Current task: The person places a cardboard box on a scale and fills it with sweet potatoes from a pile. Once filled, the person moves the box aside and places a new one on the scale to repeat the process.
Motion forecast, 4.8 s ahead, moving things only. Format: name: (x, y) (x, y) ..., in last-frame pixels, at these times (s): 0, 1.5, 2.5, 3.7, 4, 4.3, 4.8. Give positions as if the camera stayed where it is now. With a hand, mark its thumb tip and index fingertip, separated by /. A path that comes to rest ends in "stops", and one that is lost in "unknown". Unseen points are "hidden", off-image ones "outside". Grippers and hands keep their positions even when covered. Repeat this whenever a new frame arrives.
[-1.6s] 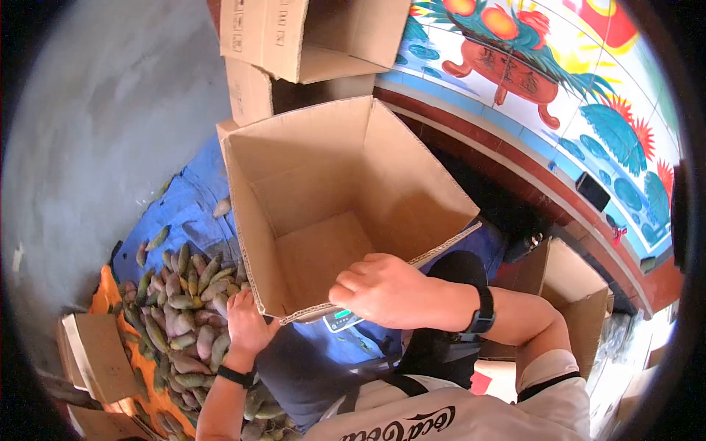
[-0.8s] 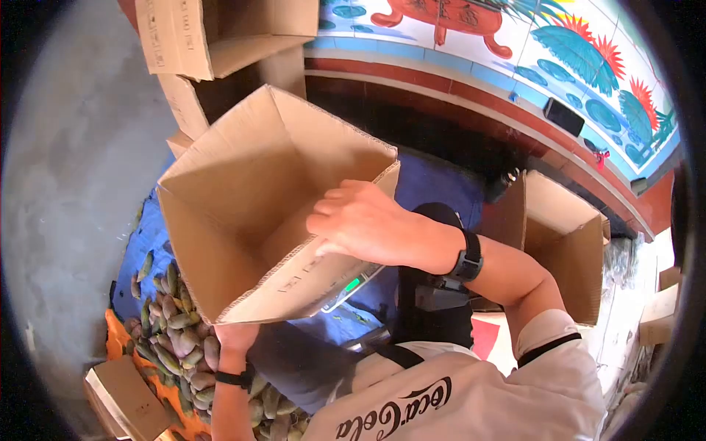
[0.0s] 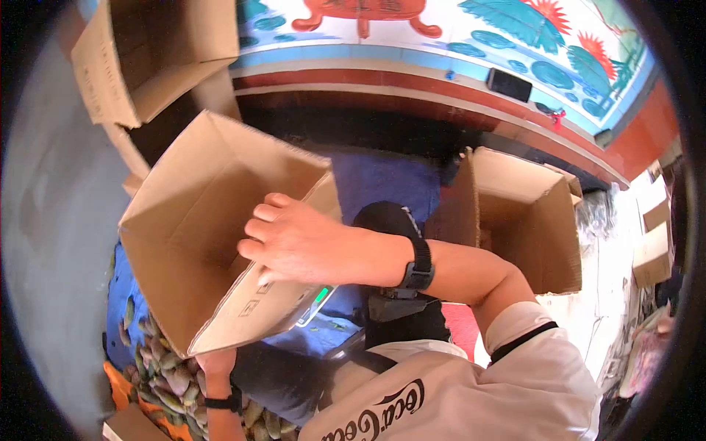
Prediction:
open cardboard box: (226, 232) (225, 245) (230, 239) (249, 207) stops
open cardboard box: (513, 226) (520, 242) (562, 324) hidden hidden hidden hidden
left hand: (232, 332)/(221, 317) (233, 343)/(224, 334) (226, 337)/(217, 327) (219, 336)/(202, 322) (205, 355)/(186, 350) (260, 411)/(251, 412) (285, 434)/(272, 436)
right hand: (265, 269)/(264, 248) (426, 214)/(429, 213) (511, 297)/(512, 288) (348, 214)/(347, 207) (352, 209)/(348, 200) (354, 204)/(350, 197) (359, 198)/(358, 191)

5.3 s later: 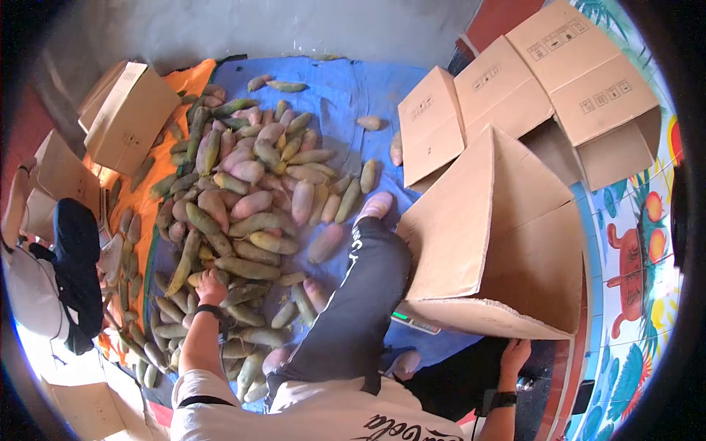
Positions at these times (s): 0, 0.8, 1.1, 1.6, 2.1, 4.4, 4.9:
left hand: (220, 285)/(214, 269) (225, 288)/(223, 285) (228, 283)/(220, 276) (220, 290)/(213, 275) (277, 234)/(254, 202) unknown

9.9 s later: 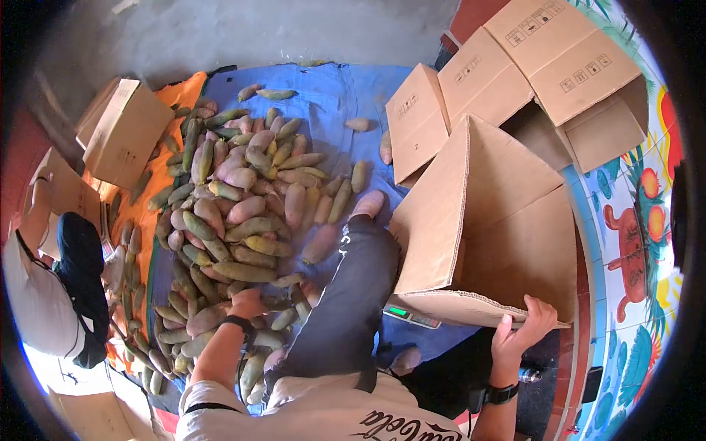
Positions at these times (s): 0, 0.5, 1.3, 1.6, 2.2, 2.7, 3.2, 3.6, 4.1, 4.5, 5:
open cardboard box: (488, 228) (482, 225) (484, 220) (485, 221) (503, 234) (510, 247) (512, 247) (508, 242) stops
long green sweet potato: hidden hidden (253, 280) (259, 284) (320, 197) (518, 269) hidden hidden hidden hidden hidden
left hand: (265, 314)/(257, 298) (244, 292)/(237, 279) (225, 280)/(223, 269) (247, 298)/(236, 286) (309, 241)/(288, 226) (483, 287)/(497, 242) (467, 282)/(476, 249) (286, 266)/(281, 252) (222, 329)/(208, 309) (205, 327)/(195, 320) (224, 312)/(214, 311)

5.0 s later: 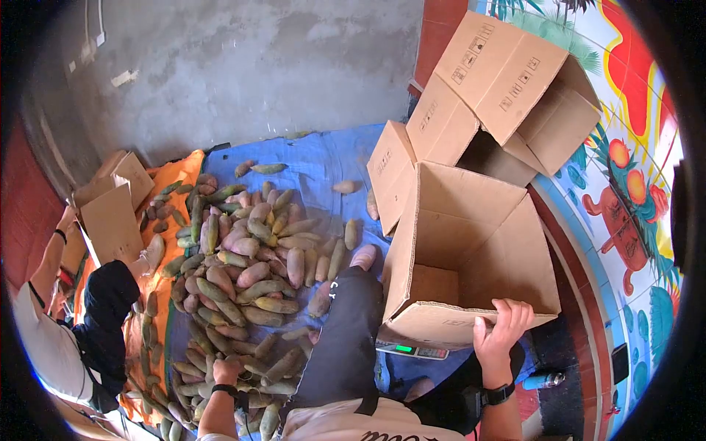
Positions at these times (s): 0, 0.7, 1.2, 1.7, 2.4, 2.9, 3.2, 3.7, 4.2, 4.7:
purplish sweet potato: (234, 364) (378, 266) hidden hidden hidden hidden hidden hidden hidden hidden
yellowish sweet potato with stem: hidden hidden hidden hidden (239, 386) (237, 387) (238, 385) (239, 341) (335, 257) (446, 253)
left hand: (240, 365)/(231, 365) (374, 292)/(355, 256) (432, 289)/(437, 265) (277, 313)/(270, 305) (230, 387)/(218, 376) (232, 390)/(221, 380) (249, 393)/(231, 381) (251, 352)/(231, 343) (353, 280)/(308, 239) (457, 283)/(424, 229)

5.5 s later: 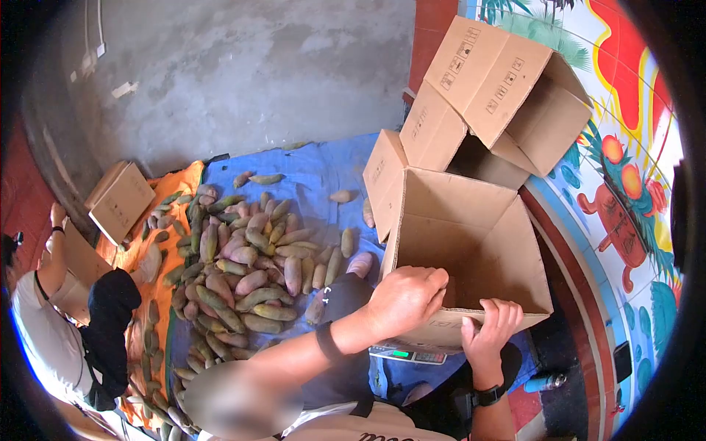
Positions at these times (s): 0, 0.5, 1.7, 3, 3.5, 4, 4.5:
open cardboard box: (461, 260) (460, 259) (444, 257) (463, 260) (464, 262) (465, 263) (458, 257)
gray-green sweet potato: hidden hidden hidden (266, 319) (408, 270) hidden hidden
left hand: (442, 294)/(440, 280) (418, 296)/(421, 280) (242, 403)/(233, 401) (259, 327)/(248, 321) (388, 295)/(375, 256) (413, 300)/(420, 277) (257, 329)/(252, 328)

